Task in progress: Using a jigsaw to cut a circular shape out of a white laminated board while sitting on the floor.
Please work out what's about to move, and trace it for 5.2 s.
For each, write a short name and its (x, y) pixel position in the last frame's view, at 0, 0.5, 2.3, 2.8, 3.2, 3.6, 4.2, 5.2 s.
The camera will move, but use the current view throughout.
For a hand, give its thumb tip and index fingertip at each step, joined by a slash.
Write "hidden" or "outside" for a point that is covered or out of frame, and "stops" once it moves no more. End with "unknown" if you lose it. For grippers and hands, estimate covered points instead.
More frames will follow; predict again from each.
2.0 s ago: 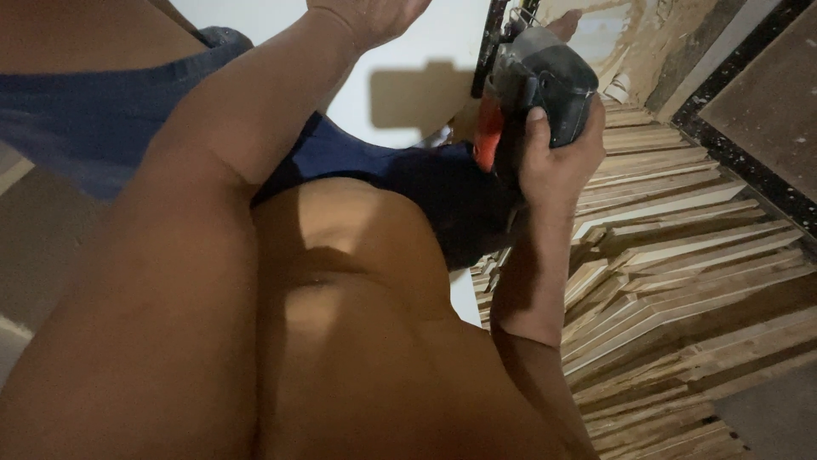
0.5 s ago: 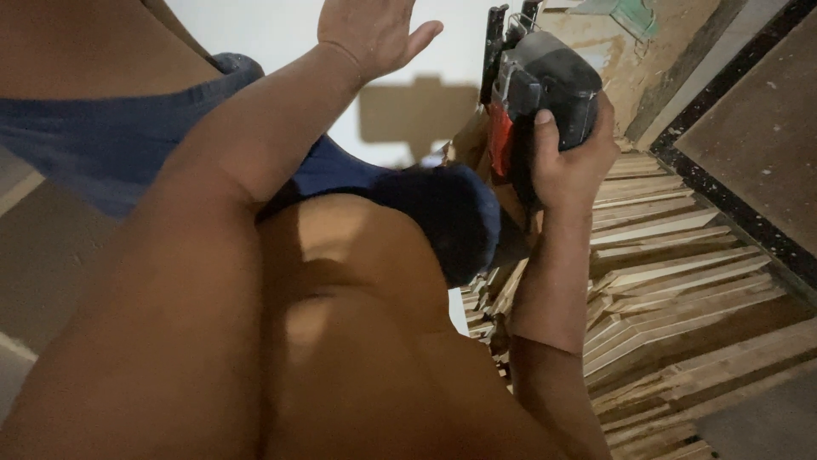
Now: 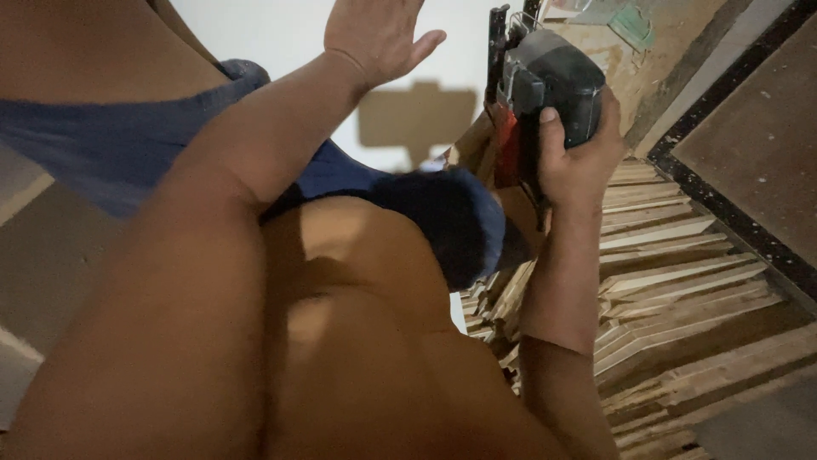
black and red jigsaw: (546, 92) (551, 72) (560, 35) (562, 24) (564, 10) outside outside outside
white laminated board: hidden (341, 47) (368, 55) (365, 52) (362, 47) stops
right hand: (554, 112)/(594, 80) (556, 98)/(598, 66) (572, 57)/(612, 12) (573, 44)/outside (573, 31)/outside (571, 19)/outside (573, 1)/outside outside

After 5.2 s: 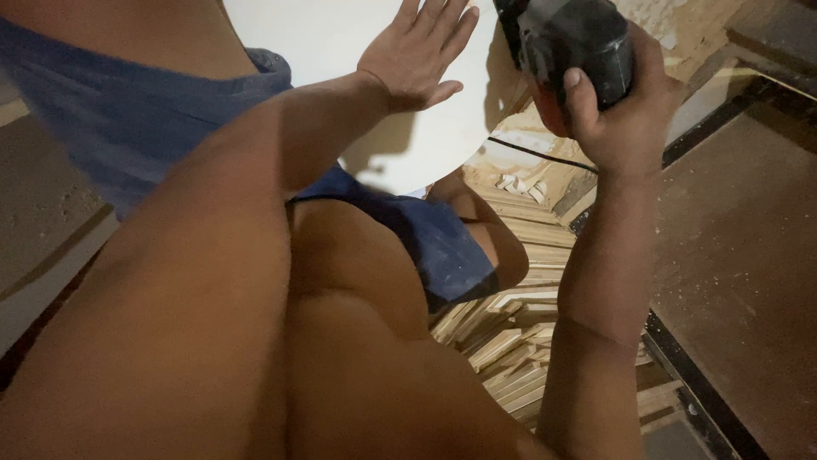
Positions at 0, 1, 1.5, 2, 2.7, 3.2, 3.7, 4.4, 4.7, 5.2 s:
black and red jigsaw: (568, 54) (569, 35) (570, 24) (572, 17) hidden hidden (556, 2) outside outside outside
white laminated board: (377, 66) (380, 66) (384, 66) (389, 71) (409, 88) (411, 86) (396, 66) (373, 13) (381, 3) (401, 12)
left hand: (461, 89)/(476, 11) (463, 89)/(479, 12) (464, 90)/(480, 13) (467, 89)/(481, 13) (468, 91)/(478, 21) (469, 97)/(483, 33) (467, 117)/(482, 65) (434, 141)/(443, 113) (418, 145)/(423, 116) (400, 121)/(398, 99)
right hand: (579, 72)/(616, 28) (575, 52)/(616, 4) (572, 38)/outside (572, 29)/outside unknown

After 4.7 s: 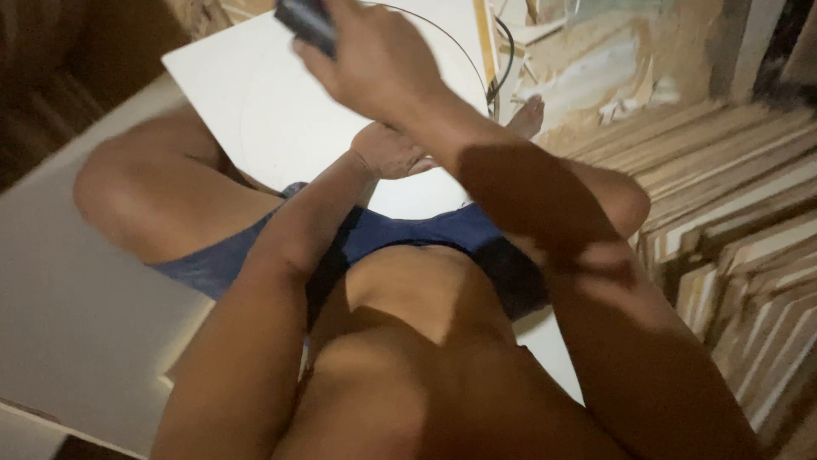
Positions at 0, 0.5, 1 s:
black and red jigsaw: (310, 23) (279, 6) outside
white laminated board: (338, 100) (347, 95) (356, 97)
left hand: (436, 163)/(427, 139) (405, 159)/(395, 145) (364, 164)/(358, 158)
right hand: (295, 45)/(320, 8) (265, 30)/outside (249, 5)/outside

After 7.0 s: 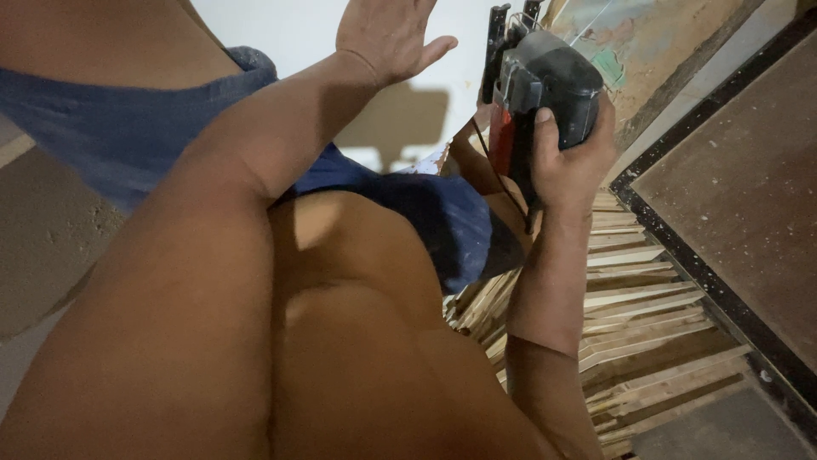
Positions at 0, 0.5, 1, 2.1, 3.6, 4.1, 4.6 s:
black and red jigsaw: (543, 92) (546, 79) (552, 66) (555, 42) outside outside outside
right hand: (549, 110)/(592, 83) (553, 100)/(594, 71) (557, 88)/(602, 56) (566, 63)/(612, 21) (574, 14)/outside outside outside

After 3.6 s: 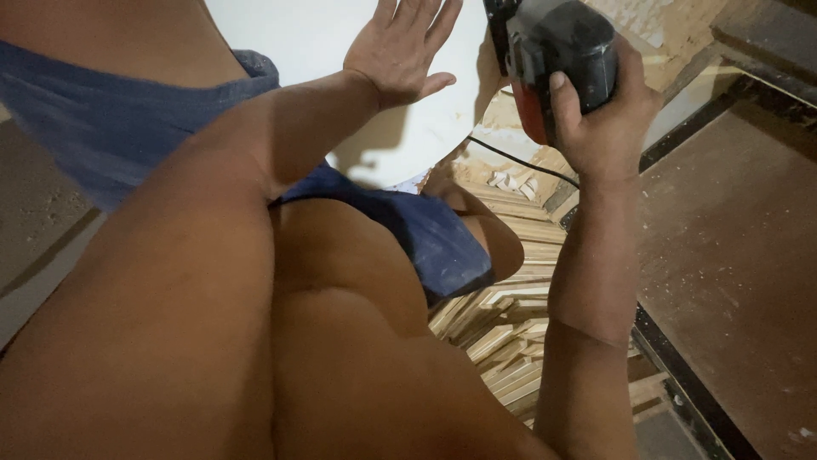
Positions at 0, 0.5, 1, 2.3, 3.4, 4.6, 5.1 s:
black and red jigsaw: (557, 57) (555, 47) (556, 38) (561, 26) (508, 172) (517, 150) (520, 143)
white laminated board: (365, 64) (367, 64) (366, 64) hidden hidden hidden (357, 94)
right hand: (562, 76)/(598, 40) (561, 64)/(599, 23) (560, 51)/(601, 8) (574, 46)/outside (513, 185)/(546, 168) (524, 169)/(555, 154) (527, 162)/(559, 145)

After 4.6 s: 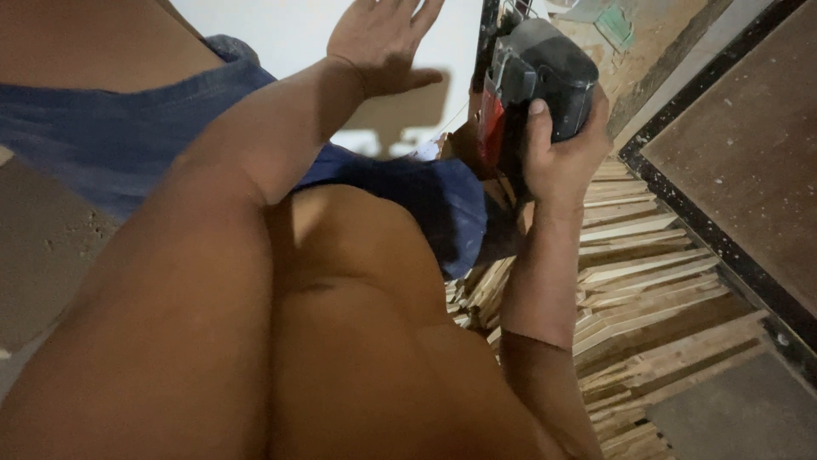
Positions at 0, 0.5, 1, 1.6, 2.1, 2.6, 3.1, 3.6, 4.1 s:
black and red jigsaw: (534, 82) (535, 72) (541, 64) (544, 51) (549, 39) (554, 26) (554, 16) (555, 7) outside
white laminated board: hidden (351, 56) (358, 62) (355, 53) (355, 48) (355, 44) (355, 44) (354, 40) (356, 37)
right hand: (544, 103)/(582, 77) (545, 94)/(584, 65) (551, 87)/(594, 55) (555, 75)/(595, 38) (558, 64)/(599, 22) (560, 52)/(602, 5) (560, 40)/outside (561, 30)/outside (562, 24)/outside

